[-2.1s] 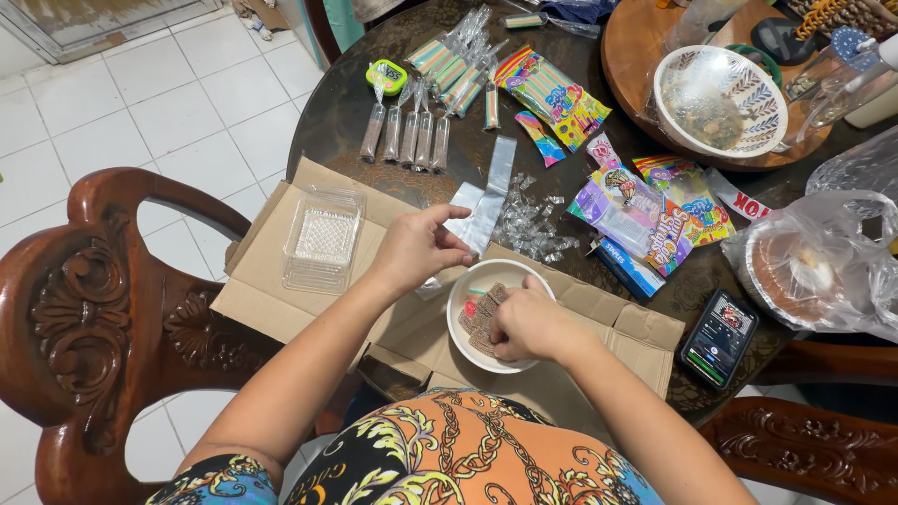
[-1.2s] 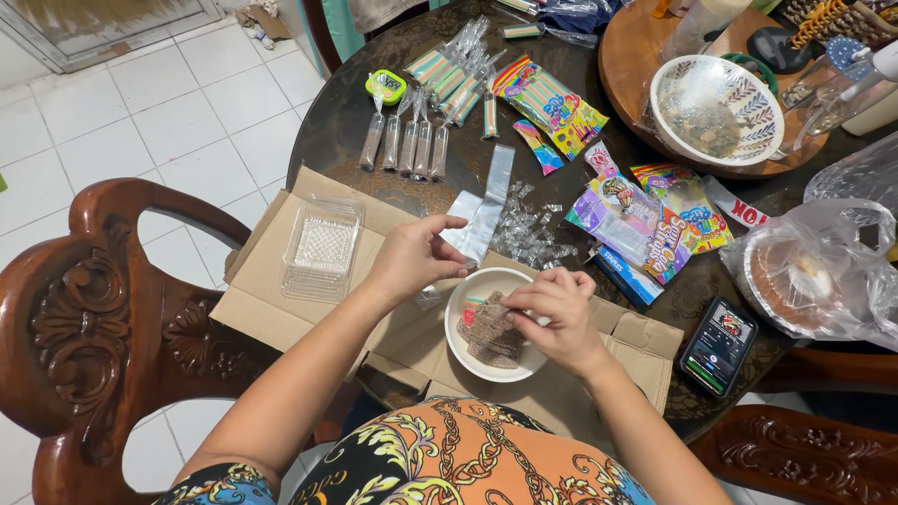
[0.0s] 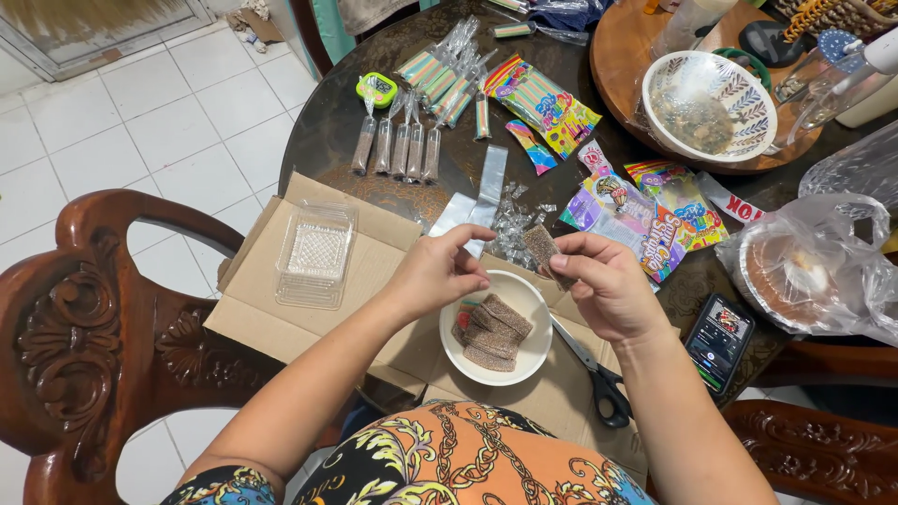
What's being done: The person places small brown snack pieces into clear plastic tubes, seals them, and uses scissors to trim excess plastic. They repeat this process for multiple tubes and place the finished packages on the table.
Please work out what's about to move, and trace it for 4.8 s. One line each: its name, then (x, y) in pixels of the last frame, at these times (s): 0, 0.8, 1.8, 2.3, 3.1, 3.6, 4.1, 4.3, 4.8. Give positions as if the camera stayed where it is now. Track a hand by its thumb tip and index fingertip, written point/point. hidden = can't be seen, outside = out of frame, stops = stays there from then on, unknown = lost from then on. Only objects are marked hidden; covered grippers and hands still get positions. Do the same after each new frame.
clear plastic tube bag: hidden (416, 330) (410, 341) (412, 336) (415, 328) hidden hidden hidden (464, 257)
brown snack piece: (544, 252) (516, 285) (520, 289) (527, 295) (521, 301) (517, 272) (513, 257) (504, 256) (463, 262)
left hand: (484, 283)/(493, 236) (496, 297)/(500, 222) (499, 296)/(507, 228) (508, 305)/(531, 240) (509, 322)/(537, 234) (497, 290)/(511, 207) (511, 282)/(501, 194) (505, 265)/(488, 182) (488, 235)/(482, 167)
right hand: (561, 262)/(554, 249) (538, 291)/(532, 284) (535, 304)/(536, 291) (538, 307)/(538, 296) (534, 307)/(528, 271) (549, 284)/(548, 268) (528, 264)/(533, 251) (523, 270)/(515, 256) (500, 330)/(506, 321)

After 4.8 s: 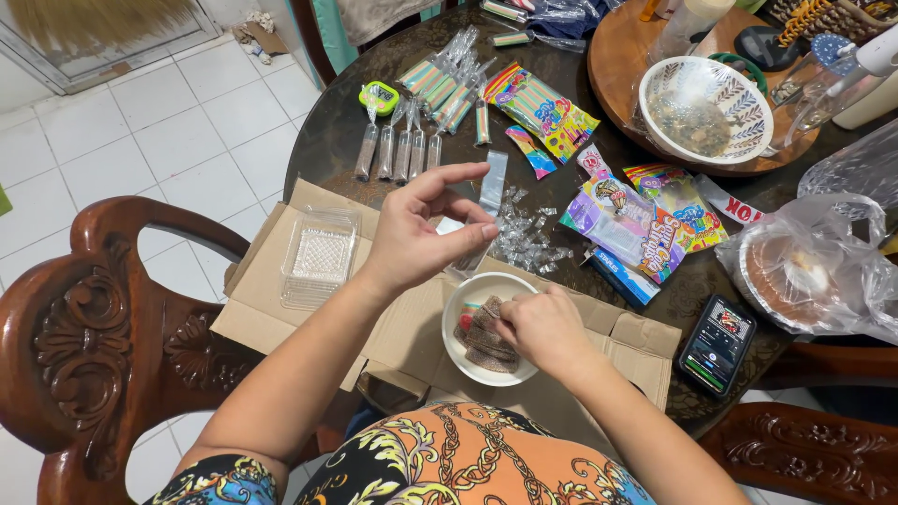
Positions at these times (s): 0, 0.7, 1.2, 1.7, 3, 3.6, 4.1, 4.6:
clear plastic tube bag: (466, 257) (465, 265) (493, 260) (521, 268) (508, 251) (511, 238) (534, 243) (532, 216)
brown snack piece: (464, 262) (457, 277) (481, 274) (496, 296) (490, 281) (483, 269) (495, 268) (508, 267)
left hand: (489, 235)/(483, 170) (494, 234)/(496, 185) (513, 206)/(498, 139) (534, 274)/(530, 258) (512, 258)/(519, 218) (519, 242)/(527, 212) (554, 208)/(572, 208) (529, 225)/(555, 228)
right hand: (501, 331)/(507, 323) (503, 316)/(502, 298) (507, 243)/(515, 169) (536, 218)/(544, 203) (527, 219)/(528, 205) (545, 193)/(552, 178) (518, 170)/(574, 165) (541, 150)/(550, 196)

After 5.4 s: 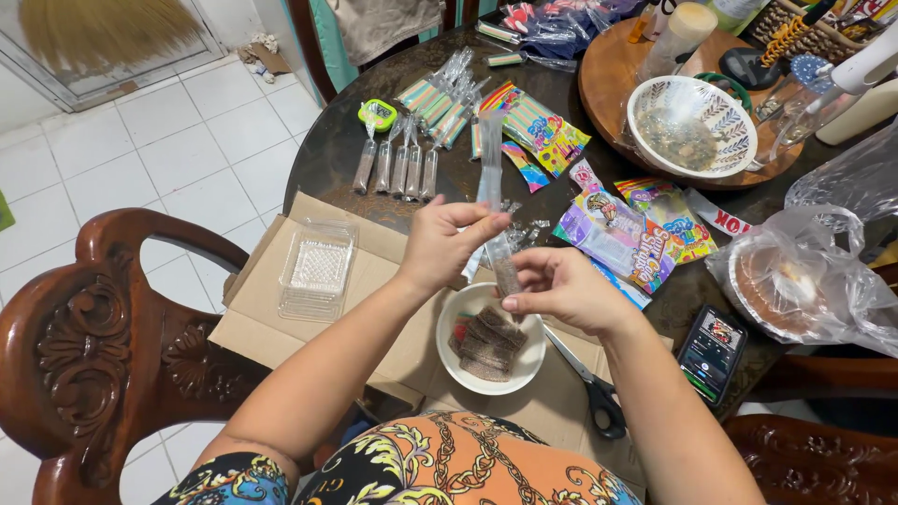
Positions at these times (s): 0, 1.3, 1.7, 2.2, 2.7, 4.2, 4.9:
clear plastic tube bag: (497, 238) hidden (520, 289) (507, 260) (544, 289) (506, 303) (502, 324)
brown snack piece: (507, 281) hidden hidden hidden (531, 307) (506, 327) (497, 346)
left hand: (504, 223)/(502, 223) (516, 281)/(504, 276) (495, 291)/(490, 289) (514, 232)/(506, 229) (530, 294)/(527, 281) (511, 274)/(517, 267) (515, 288)/(515, 284)
right hand: (506, 304)/(494, 272) (529, 266)/(539, 229) (581, 302)/(573, 298) (508, 271)/(510, 280) (602, 273)/(573, 279) (527, 288)/(585, 274) (531, 295)/(549, 257)

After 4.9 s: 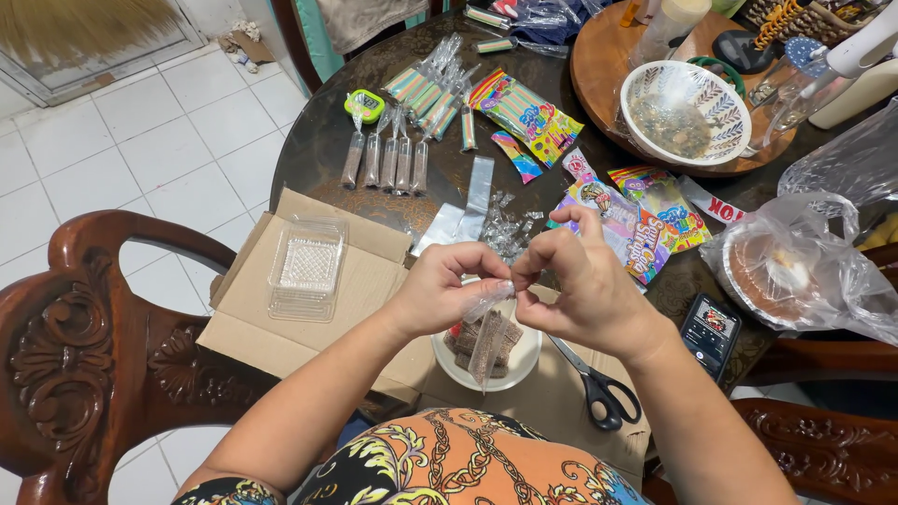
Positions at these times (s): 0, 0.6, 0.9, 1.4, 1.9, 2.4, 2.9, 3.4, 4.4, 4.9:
clear plastic tube bag: (490, 325) (487, 318) (476, 324) (488, 316) (506, 277) (454, 132) (462, 113) (435, 186) stops
brown snack piece: (485, 348) (485, 336) (476, 342) (496, 334) (502, 312) (438, 184) hidden hidden (423, 199) (423, 199)
clear plastic tube bag: hidden hidden hidden hidden hidden hidden hidden (472, 168) (487, 258) (410, 228)
left hand: (503, 288)/(503, 283) (496, 288)/(495, 281) (493, 290)/(493, 282) (502, 293)/(501, 288) (534, 282)/(532, 271) (469, 132)/(464, 130) (478, 184)/(468, 167) (471, 180)/(487, 152) (474, 281)/(504, 233) (431, 211)/(415, 168)
right hand: (519, 295)/(536, 257) (508, 288)/(534, 254) (517, 295)/(522, 284) (526, 260)/(524, 257) (571, 239)/(565, 246) (543, 262)/(538, 244) (483, 293)/(511, 304) (493, 297)/(504, 293) (516, 250)/(539, 252) (505, 262)/(507, 263)

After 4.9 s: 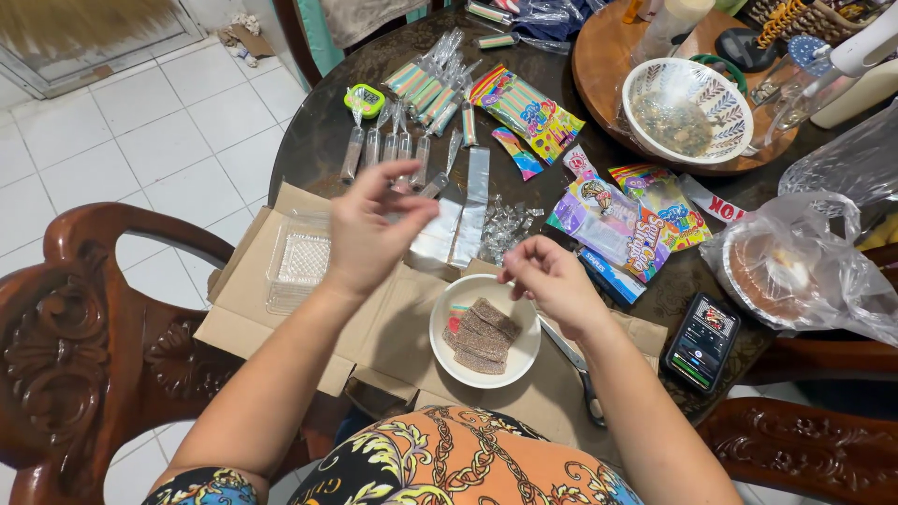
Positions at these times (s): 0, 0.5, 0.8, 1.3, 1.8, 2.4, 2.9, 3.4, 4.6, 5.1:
clear plastic tube bag: (414, 224) (407, 250) (448, 293) (421, 334) (420, 342) (421, 344) (419, 340) hidden hidden hidden
brown snack piece: hidden hidden hidden hidden hidden (477, 324) (512, 314) (521, 297) (497, 307) (498, 309)
left hand: (434, 207)/(419, 164) (409, 225)/(423, 198) (462, 286)/(449, 230) (443, 284)/(425, 216) (439, 293)/(419, 210) (443, 299)/(427, 216) (451, 305)/(444, 218) (464, 314)/(465, 226) (474, 324)/(484, 241) (483, 322)/(500, 275)
right hand: (507, 259)/(509, 260) (483, 346)/(485, 331) (463, 323)/(487, 271) (468, 326)/(478, 299) (485, 356)/(487, 343) (489, 342)/(494, 334) (511, 320)/(510, 310) (533, 304)/(532, 295) (518, 317)/(516, 305) (520, 318)/(514, 306)

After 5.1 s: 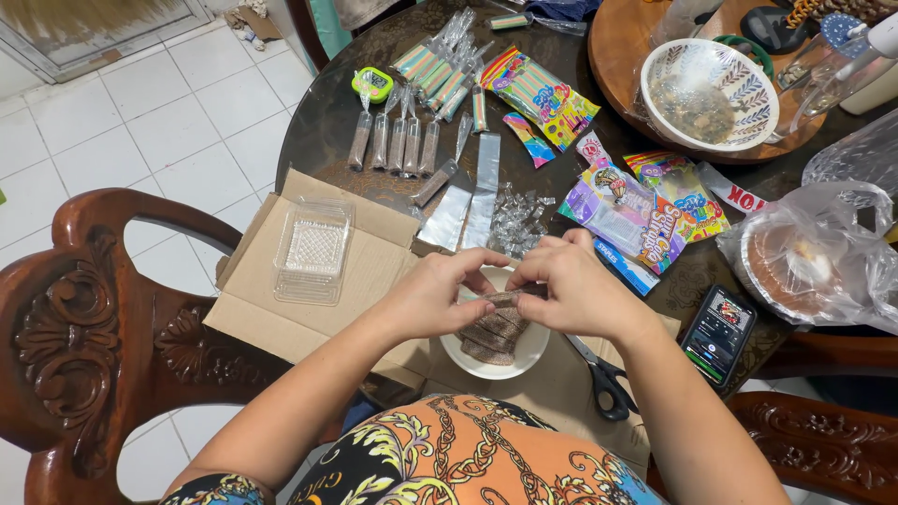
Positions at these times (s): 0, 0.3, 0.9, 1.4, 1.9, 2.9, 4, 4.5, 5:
clear plastic tube bag: hidden hidden (419, 335) hidden hidden hidden (457, 276) (497, 278) (521, 270)
brown snack piece: (502, 297) (510, 312) (510, 307) (515, 280) (497, 266) hidden hidden (475, 294) (514, 283)
left hand: (488, 310)/(505, 263) (500, 326)/(517, 263) (507, 330)/(520, 263) (509, 309)/(515, 243) (509, 280)/(499, 211) (490, 257)/(486, 199) (498, 231)/(505, 202) (477, 185)/(477, 159) (523, 301)/(532, 237)
right hand: (525, 306)/(519, 294) (525, 315)/(518, 310) (521, 310)/(512, 298) (533, 285)/(531, 265) (519, 267)/(520, 252) (449, 307)/(446, 286) (462, 262)/(462, 250) (508, 251)/(508, 201) (539, 250)/(538, 230)

